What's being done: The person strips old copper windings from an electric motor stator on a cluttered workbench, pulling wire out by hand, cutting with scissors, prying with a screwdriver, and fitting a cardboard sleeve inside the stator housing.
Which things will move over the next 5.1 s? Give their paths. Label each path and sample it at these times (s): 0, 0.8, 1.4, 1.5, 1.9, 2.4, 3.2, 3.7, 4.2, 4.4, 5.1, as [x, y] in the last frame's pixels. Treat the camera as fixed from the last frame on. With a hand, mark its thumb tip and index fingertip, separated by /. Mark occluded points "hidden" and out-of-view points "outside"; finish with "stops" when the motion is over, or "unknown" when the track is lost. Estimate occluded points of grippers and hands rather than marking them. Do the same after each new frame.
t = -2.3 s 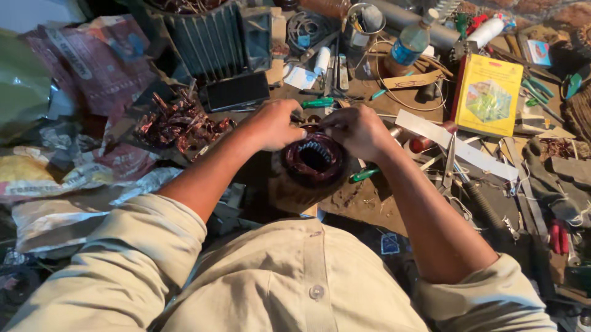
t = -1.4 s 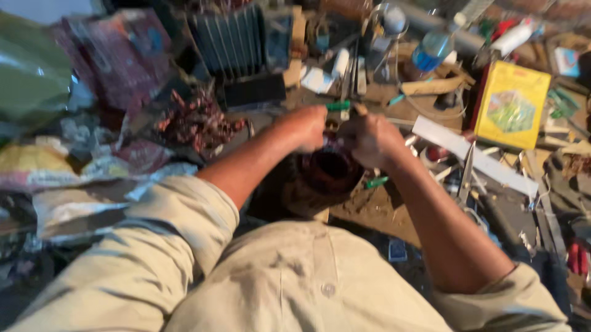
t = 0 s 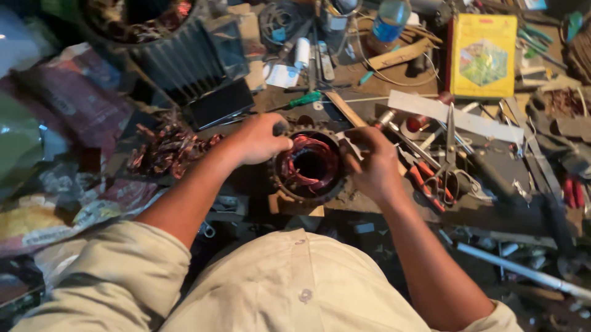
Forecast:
small motor stator with copper windings: [308, 164] [295, 168] [301, 171] [302, 171] [300, 169] [297, 167] stops
green-handled screwdriver: [364, 166] [364, 166] [364, 166] [364, 166] [364, 166] [388, 144] [412, 207] [391, 203] [370, 205] [371, 198] [361, 206]
long wooden strip: [356, 120] [356, 120] [356, 120] [356, 120] [383, 122] [410, 112] [361, 134] stops
left hand: [288, 144]/[284, 130] [271, 150]/[275, 129] [278, 163]/[275, 150] [278, 167]/[275, 153] [269, 167]/[263, 154] [257, 163]/[257, 152] [280, 191]/[277, 156] [282, 210]/[281, 168] [276, 211]/[280, 168] stops
right hand: [347, 151]/[348, 134] [306, 157]/[317, 126] [363, 159]/[369, 150] [387, 165]/[394, 157] [370, 179]/[365, 171] [394, 149]/[398, 134] [424, 207]/[426, 201] [395, 202]/[396, 198] [370, 206]/[372, 199] [374, 204]/[371, 197] [371, 217]/[366, 207]

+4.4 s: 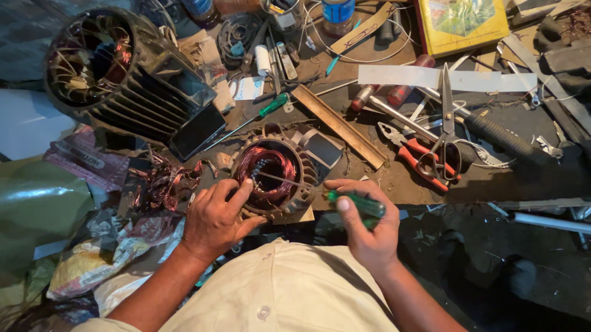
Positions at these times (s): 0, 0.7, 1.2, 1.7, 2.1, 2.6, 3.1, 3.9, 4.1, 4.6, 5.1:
small motor stator with copper windings: [271, 177] [272, 174] [272, 176] [278, 174] [279, 173] [273, 175] [269, 181] [278, 176] [283, 179] [297, 175] [307, 177]
green-handled screwdriver: [334, 196] [337, 204] [350, 196] [423, 133] [408, 108] stops
left hand: [259, 222]/[250, 181] [258, 225]/[248, 184] [261, 219]/[249, 178] [254, 165]/[253, 136] [259, 163]/[259, 140] [253, 165]/[267, 138] [259, 166]/[261, 146] [279, 161]/[286, 144] [283, 160]/[294, 144] [297, 155]/[316, 142] [314, 151]/[320, 144]
right hand: [341, 201]/[338, 193] [352, 213]/[346, 203] [364, 204]/[359, 192] [455, 133]/[434, 129] [338, 143]/[338, 133] [283, 167]/[294, 136] [272, 163]/[286, 149] [292, 169]/[290, 148] [297, 166]/[301, 146] [325, 170]/[328, 156] [325, 173]/[323, 154]

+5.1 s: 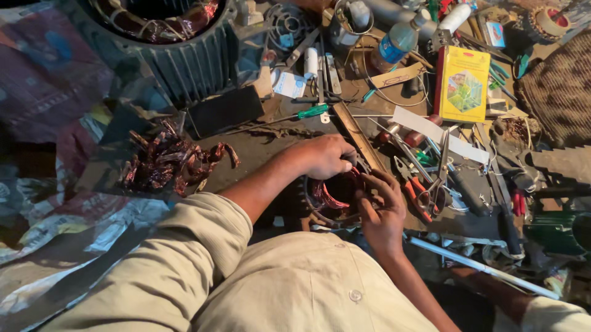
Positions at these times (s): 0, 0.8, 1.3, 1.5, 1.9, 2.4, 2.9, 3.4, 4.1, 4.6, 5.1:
small motor stator with copper windings: [336, 192] [337, 187] [353, 188] [371, 200] stops
large metal scissors: [441, 173] [441, 173] [441, 173] [441, 173] [441, 173] [441, 173] [441, 173] [441, 173] [441, 173] [436, 173] [424, 175]
curled grey insulation sheet: [352, 166] [352, 166] [352, 166] [351, 160] [454, 194] [448, 170] [434, 175] [417, 185] [369, 175] [316, 165] [366, 116]
left hand: [348, 170]/[349, 164] [319, 158]/[316, 140] [307, 193]/[291, 168] [334, 211]/[323, 186] [399, 205]/[413, 176] [382, 174]/[372, 164] [386, 195]/[390, 166] [371, 169]/[372, 152] [325, 182]/[321, 164] [291, 173]/[281, 175] [324, 126]/[321, 122]
right hand: [360, 193]/[363, 177] [369, 198]/[371, 189] [358, 197]/[364, 186] [350, 168]/[354, 163] [416, 199]/[426, 194] [424, 216]/[436, 182] [413, 219]/[424, 178] [397, 173]/[385, 164] [369, 181]/[371, 153] [410, 195]/[420, 189] [410, 190]/[409, 191]

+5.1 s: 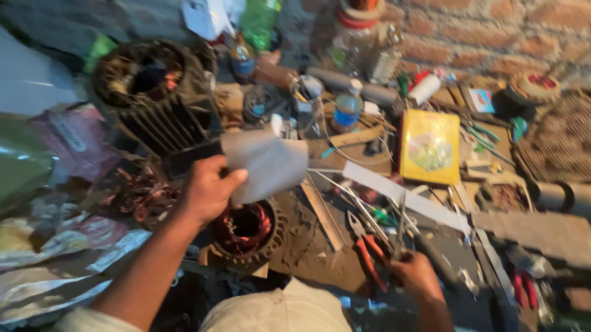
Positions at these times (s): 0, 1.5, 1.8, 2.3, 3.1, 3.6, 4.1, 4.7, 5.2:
large metal scissors: [400, 242] [319, 215] [319, 214] [320, 212] [321, 214] [321, 217] stops
curled grey insulation sheet: [265, 164] [313, 145] [314, 144] [315, 142] [313, 145] [313, 147] [314, 152] stops
left hand: [243, 173]/[247, 171] [293, 151]/[298, 143] [293, 151]/[295, 145] [293, 150]/[295, 144] [291, 152]/[297, 144] [292, 153]/[295, 146] [292, 160]/[288, 166] [294, 161]/[290, 171] [294, 163]/[289, 174]
right hand: [387, 258]/[389, 261] [323, 264]/[324, 231] [322, 264]/[319, 231] [320, 260]/[322, 228] [322, 263]/[318, 245] [322, 263]/[317, 247] [319, 265]/[319, 254] stops

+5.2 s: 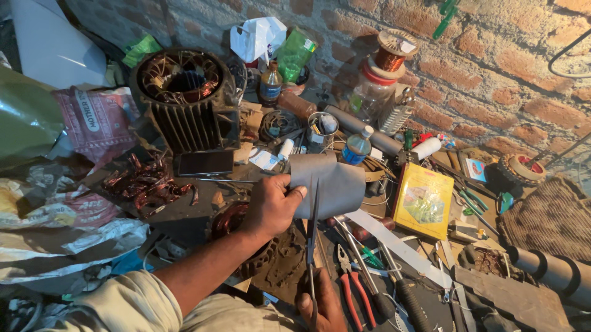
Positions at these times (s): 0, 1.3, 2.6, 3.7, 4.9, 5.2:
large metal scissors: [311, 245] [321, 253] [321, 262] stops
curled grey insulation sheet: [324, 186] [316, 206] [262, 251] [265, 267] [245, 252] [243, 254]
grey insulation offcut: hidden [349, 193] [317, 246] stops
left hand: [304, 188]/[296, 198] [317, 190]/[318, 192] [240, 253]/[249, 237] [251, 277]/[257, 275] [232, 251]/[233, 246] [230, 251]/[233, 244]
right hand: [302, 292]/[304, 283] [306, 293]/[312, 289] [298, 283]/[300, 258] [291, 244]/[296, 252] [279, 232]/[284, 230] [287, 260]/[284, 247]

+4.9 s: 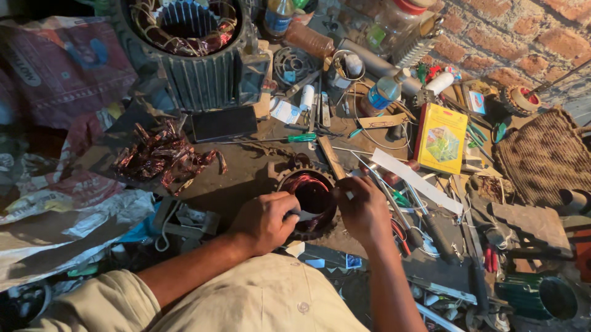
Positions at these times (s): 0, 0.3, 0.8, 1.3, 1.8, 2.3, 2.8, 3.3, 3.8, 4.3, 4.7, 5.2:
small motor stator with copper windings: [307, 203] [307, 203] [310, 199] [308, 200] [306, 199] [300, 202] [301, 200] [297, 195] [303, 191] [304, 189] [303, 196] [302, 198]
curled grey insulation sheet: [305, 215] [306, 217] [311, 206] [310, 203] [310, 203] [302, 204] [305, 203] [302, 197] [310, 194] [317, 201] hidden hidden
left hand: [295, 217]/[294, 212] [295, 218]/[296, 211] [299, 231]/[300, 224] [300, 240]/[307, 235] [289, 156]/[282, 151] [284, 156]/[277, 171] [264, 194]/[264, 187] [271, 213]/[267, 185] [302, 204]/[298, 194] [327, 206]/[324, 200] [312, 209]/[310, 172] [303, 203]/[311, 161]
right hand: [335, 191]/[338, 188] [351, 218]/[347, 206] [315, 245]/[314, 236] [327, 239]/[329, 235] [333, 229]/[342, 214] [339, 224]/[322, 210] [362, 201]/[330, 189] [341, 182]/[329, 178] [315, 224]/[316, 208] [340, 206]/[331, 204] [327, 198]/[330, 203] [328, 200]/[333, 205]

